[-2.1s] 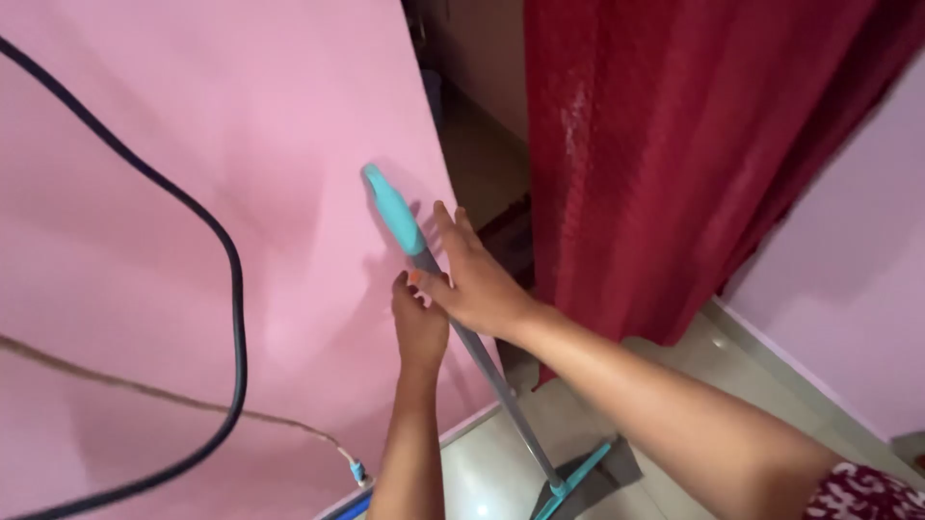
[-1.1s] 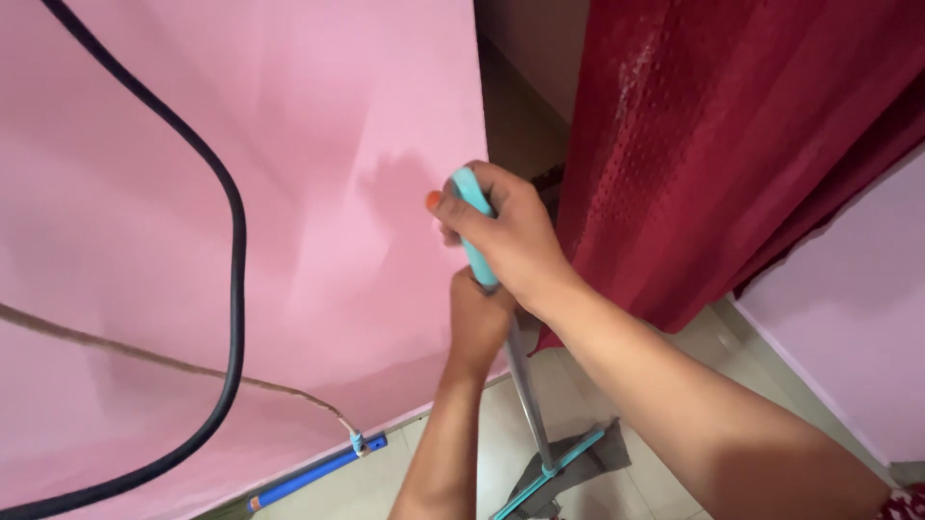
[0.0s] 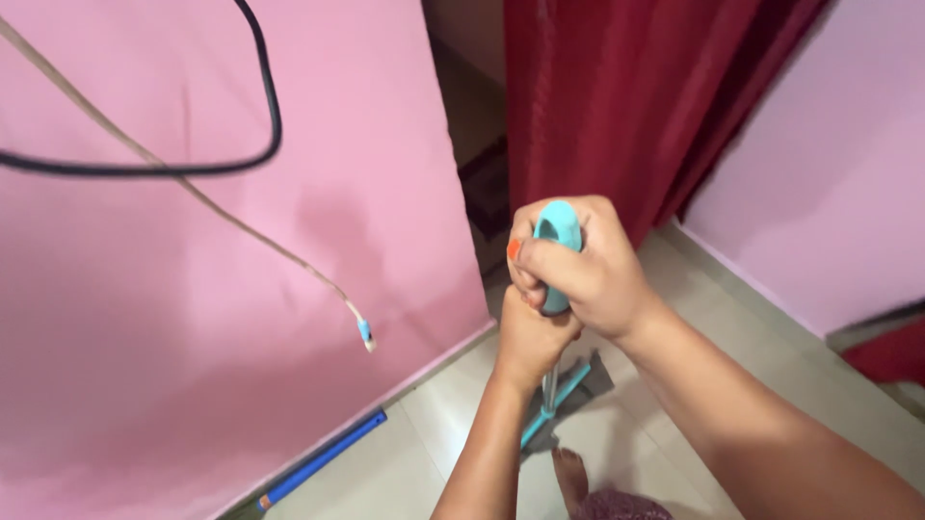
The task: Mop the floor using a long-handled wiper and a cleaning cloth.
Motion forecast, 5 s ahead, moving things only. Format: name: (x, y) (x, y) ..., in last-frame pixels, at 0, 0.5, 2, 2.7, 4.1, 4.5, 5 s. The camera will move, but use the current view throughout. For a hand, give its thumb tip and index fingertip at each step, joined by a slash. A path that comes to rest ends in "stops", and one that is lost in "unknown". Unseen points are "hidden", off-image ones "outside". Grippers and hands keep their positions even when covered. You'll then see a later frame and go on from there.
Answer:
long-handled teal and grey floor wiper: (552, 339) (604, 328) (846, 295) (790, 279) outside outside outside
grey cleaning cloth: (572, 400) (608, 370) (711, 256) hidden (839, 301) (860, 294) (855, 289)
left hand: (589, 304)/(574, 300) (622, 333)/(611, 338) (815, 309)/(810, 303) (764, 290)/(758, 281) outside outside outside
right hand: (526, 251)/(532, 269) (621, 272)/(628, 296) outside (877, 316)/(876, 314) outside outside outside

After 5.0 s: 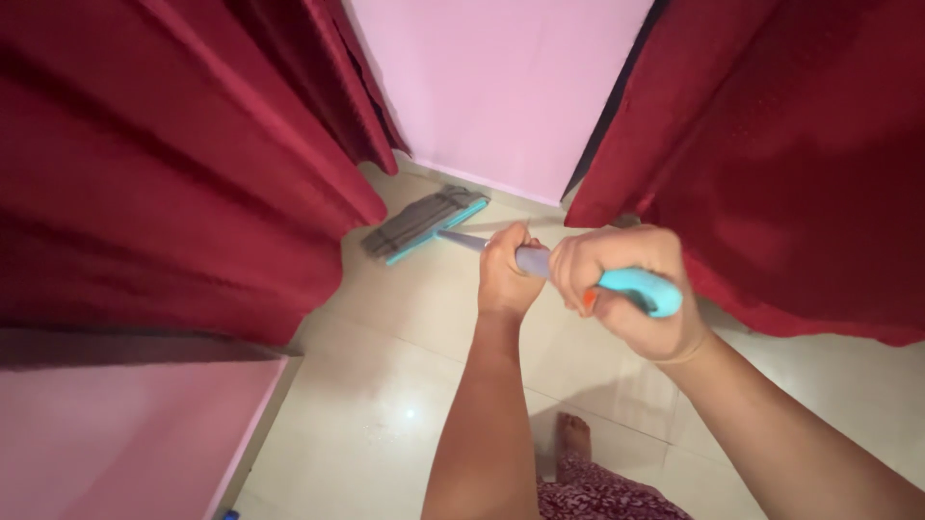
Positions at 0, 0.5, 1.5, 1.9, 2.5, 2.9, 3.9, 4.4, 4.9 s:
long-handled teal and grey floor wiper: (523, 259) (552, 345) (455, 348) (516, 327) (562, 352) (443, 323) (601, 314) (498, 337) (385, 317)
grey cleaning cloth: (423, 220) (435, 276) (383, 253) (414, 268) (458, 319) (371, 269) (505, 323) (440, 305) (341, 275)
left hand: (538, 241)/(523, 250) (570, 320)/(560, 325) (455, 323)/(451, 333) (514, 299)/(507, 313) (550, 353)/(542, 342) (417, 326)/(419, 322) (566, 310)/(560, 309) (472, 330)/(468, 331) (367, 321)/(370, 315)
right hand: (596, 304)/(597, 307) (660, 458)/(663, 448) (509, 435)/(506, 426) (606, 371)/(596, 378) (740, 391)/(727, 405) (556, 367)/(553, 373) (858, 289)/(841, 297) (641, 385)/(626, 394) (462, 357)/(464, 366)

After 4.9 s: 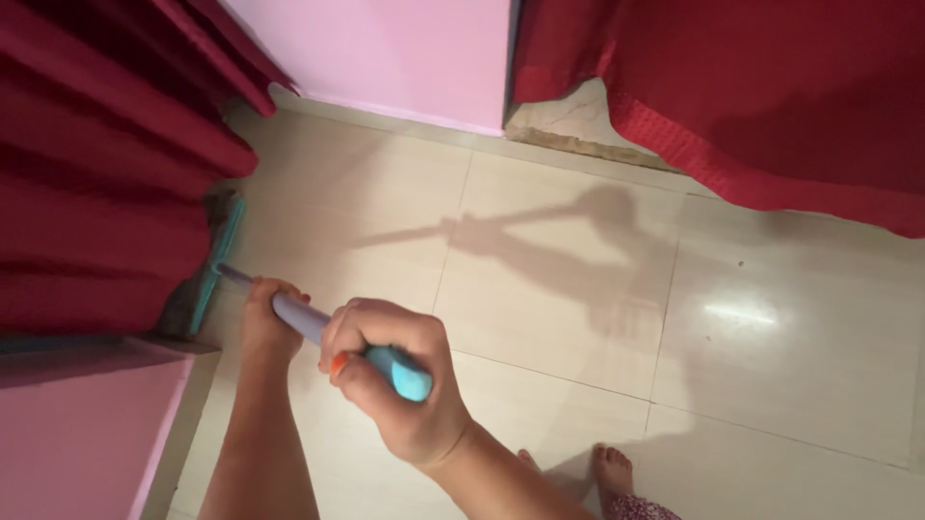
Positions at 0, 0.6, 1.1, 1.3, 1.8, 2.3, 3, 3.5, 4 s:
long-handled teal and grey floor wiper: (285, 306) (327, 316) (320, 448) (288, 403) (223, 346) (248, 317) (306, 464) (260, 357) (284, 317)
grey cleaning cloth: (205, 260) (226, 307) (269, 352) (268, 337) (163, 287) (142, 319) (163, 428) (158, 311) (191, 228)
left hand: (297, 307)/(296, 299) (377, 289)/(357, 293) (364, 363)/(358, 384) (354, 367)/(348, 381) (243, 300)/(254, 297) (328, 267)/(300, 267) (417, 368)/(385, 378) (335, 302)/(325, 306) (306, 269)/(317, 272)
right hand: (342, 368)/(349, 381) (343, 370)/(344, 400) outside outside (136, 419)/(158, 418) (192, 390)/(219, 403) outside (174, 509)/outside (249, 471)/(253, 465)

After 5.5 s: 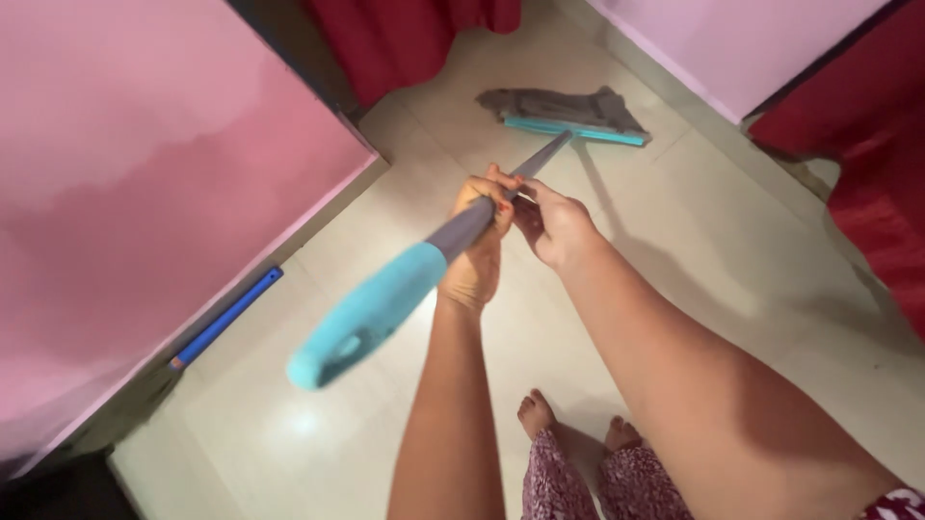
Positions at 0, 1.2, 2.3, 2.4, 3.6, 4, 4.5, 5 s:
long-handled teal and grey floor wiper: (488, 208) (385, 338) (389, 320) (379, 329) (554, 224) (461, 326) (470, 319) (603, 255)
grey cleaning cloth: (564, 108) (473, 197) (503, 189) (496, 199) (646, 155) (589, 212) (594, 240) (712, 205)
left hand: (516, 204)/(504, 205) (260, 416)/(309, 413) (320, 356)/(323, 372) (308, 368)/(312, 386) (536, 236)/(533, 250) (416, 351)/(416, 362) (426, 339)/(424, 348) (582, 261)/(583, 273)
right hand: (530, 180)/(514, 179) (420, 308)/(420, 309) (422, 290)/(414, 292) (410, 303)/(404, 306) (583, 197)/(575, 199) (495, 297)/(490, 294) (512, 288)/(508, 288) (636, 231)/(626, 233)

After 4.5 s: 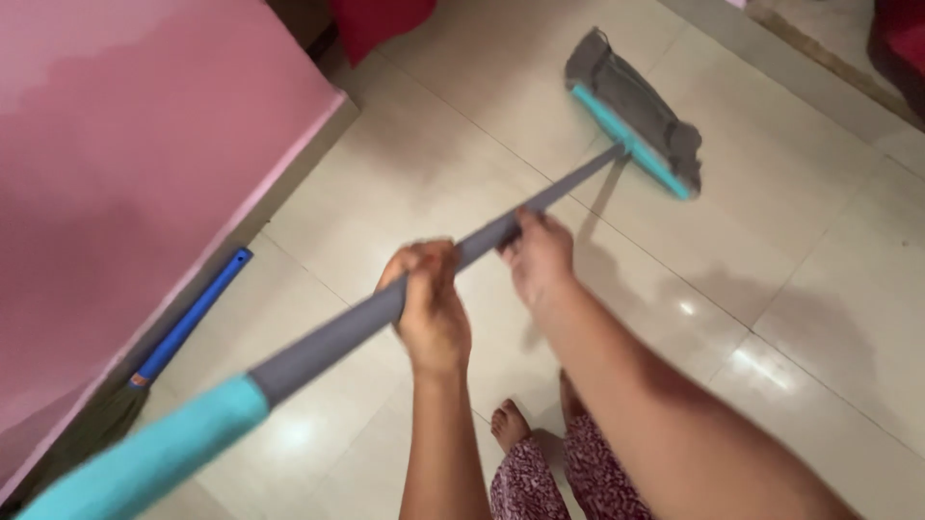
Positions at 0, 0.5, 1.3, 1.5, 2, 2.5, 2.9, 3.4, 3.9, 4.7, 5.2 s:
long-handled teal and grey floor wiper: (480, 243) (639, 144) (388, 288) (350, 289) (448, 145) (465, 167) (412, 319) (372, 385) (430, 200) (489, 212) (535, 294)
grey cleaning cloth: (639, 110) (790, 46) (589, 116) (545, 120) (558, 15) (573, 10) (521, 90) (420, 145) (425, 46) (459, 0) (481, 67)
left hand: (429, 264)/(427, 276) (627, 138)/(629, 154) (300, 322)/(304, 344) (249, 319)/(254, 335) (386, 155)/(391, 175) (415, 186)/(423, 210) (348, 376)/(361, 400) (311, 474)/(330, 490) (422, 237)/(428, 257) (515, 193)/(499, 194) (576, 340)/(569, 328)
right hand: (523, 208)/(519, 209) (670, 120)/(657, 125) (427, 248)/(421, 256) (396, 245)/(395, 253) (483, 99)/(482, 111) (494, 121)/(493, 129) (445, 256)/(444, 264) (401, 306)/(397, 317) (442, 151)/(436, 168) (494, 161)/(480, 176) (539, 293)/(527, 303)

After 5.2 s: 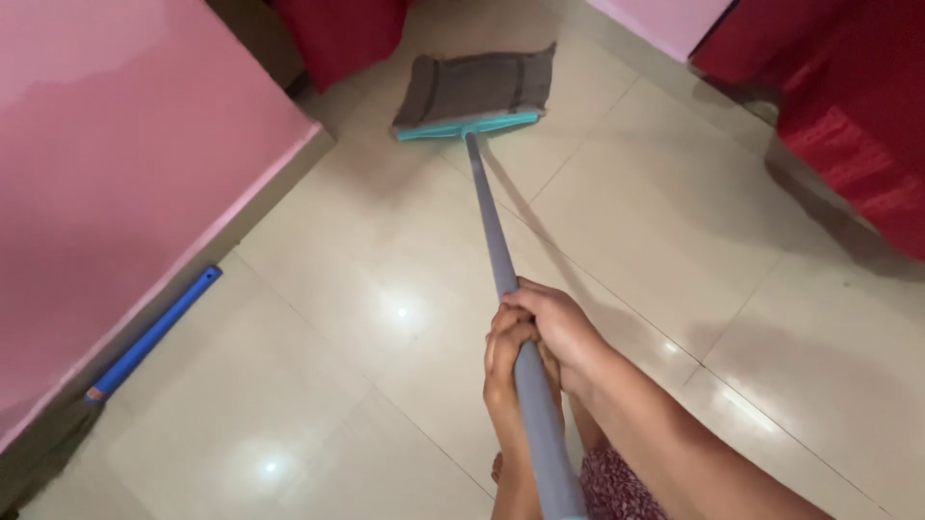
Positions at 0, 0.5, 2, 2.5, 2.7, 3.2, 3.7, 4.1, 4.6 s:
long-handled teal and grey floor wiper: (509, 292) (533, 133) (544, 159) (545, 185) (533, 165) (575, 184) outside outside (481, 80)
grey cleaning cloth: (474, 88) hidden (475, 12) (468, 25) (470, 45) (478, 19) (586, 1) outside (179, 12)
left hand: (543, 333)/(537, 321) (527, 111)/(549, 114) (544, 157)/(543, 163) (552, 183)/(549, 187) (531, 156)/(525, 151) (581, 192)/(566, 167) (790, 41)/(788, 10) (738, 55)/(737, 43) (466, 147)/(451, 127)
right hand: (513, 292)/(502, 301) (543, 105)/(521, 134) (557, 180)/(564, 191) (573, 219)/(571, 221) (543, 185)/(549, 194) (610, 232)/(600, 233) outside unknown

